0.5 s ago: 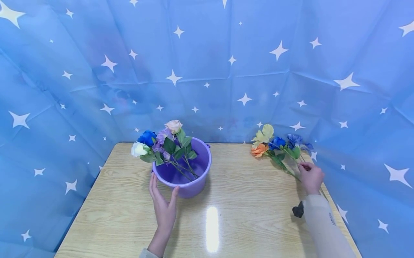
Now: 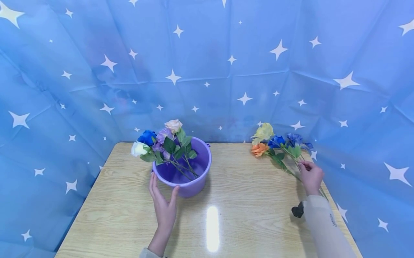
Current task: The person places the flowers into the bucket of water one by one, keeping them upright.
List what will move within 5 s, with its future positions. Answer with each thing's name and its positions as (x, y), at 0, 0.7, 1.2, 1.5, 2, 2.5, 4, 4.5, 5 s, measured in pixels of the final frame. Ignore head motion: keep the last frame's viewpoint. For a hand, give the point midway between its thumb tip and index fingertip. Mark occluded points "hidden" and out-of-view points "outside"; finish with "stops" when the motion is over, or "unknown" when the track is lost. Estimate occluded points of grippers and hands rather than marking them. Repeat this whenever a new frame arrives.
pale yellow iris flower: (264, 133) (277, 135) (274, 139) (274, 139) (274, 139) (274, 131) (257, 121) (249, 122) (240, 123)
dark blue rose: (276, 142) (272, 146) (272, 149) stops
right hand: (305, 163) (300, 167) (298, 168) (293, 165) (292, 163) (295, 158) (282, 148) (277, 148) (269, 148)

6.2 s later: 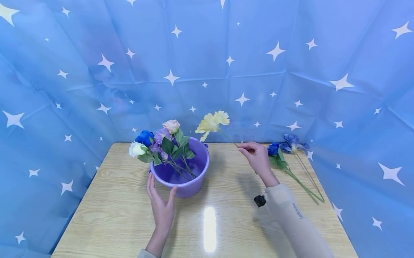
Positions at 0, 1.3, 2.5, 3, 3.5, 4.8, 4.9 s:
pale yellow iris flower: (213, 123) (183, 113) (152, 101) (146, 101) (149, 107) (160, 125) (160, 126)
right hand: (244, 147) (219, 138) (193, 128) (186, 130) (186, 135) (189, 151) (189, 151)

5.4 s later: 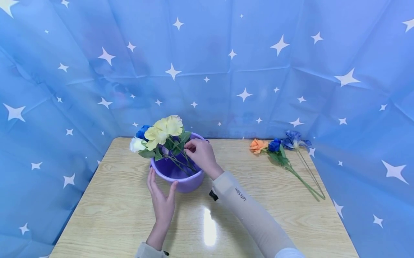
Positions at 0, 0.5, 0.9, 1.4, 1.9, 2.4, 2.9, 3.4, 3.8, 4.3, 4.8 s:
right hand: (190, 149) (190, 146) (192, 145) (199, 146) (212, 147) (238, 149) (268, 155) (294, 159) (309, 155) (313, 157) (311, 163)

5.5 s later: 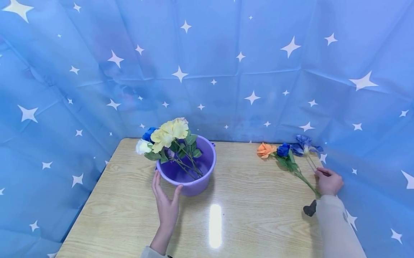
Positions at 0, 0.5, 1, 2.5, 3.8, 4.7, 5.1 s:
blue iris flower: (305, 145) (305, 142) (303, 141) (280, 144) (252, 151) (233, 146) (227, 140)
right hand: (323, 169) (324, 167) (325, 165) (309, 167) (282, 168) (264, 161) (259, 156)

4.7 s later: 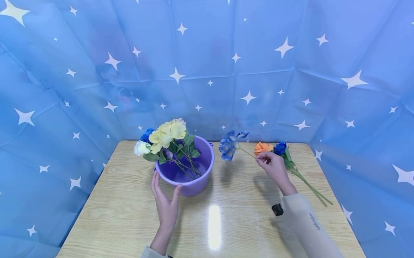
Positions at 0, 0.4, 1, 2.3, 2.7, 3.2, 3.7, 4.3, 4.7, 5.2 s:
blue iris flower: (230, 145) (224, 139) (220, 127) (181, 118) (160, 116) (136, 114) (140, 119) (149, 124) (154, 128) (155, 135)
right hand: (261, 159) (256, 154) (250, 144) (217, 134) (199, 131) (179, 131) (178, 137) (184, 143) (187, 146) (188, 152)

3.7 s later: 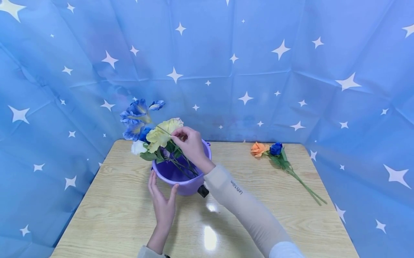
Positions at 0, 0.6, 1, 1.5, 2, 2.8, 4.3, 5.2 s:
blue iris flower: (138, 118) (147, 123) (152, 127) (153, 134) (159, 144) stops
right hand: (176, 136) (182, 142) (185, 145) (185, 151) (187, 154) (208, 147) (266, 152) (296, 162)

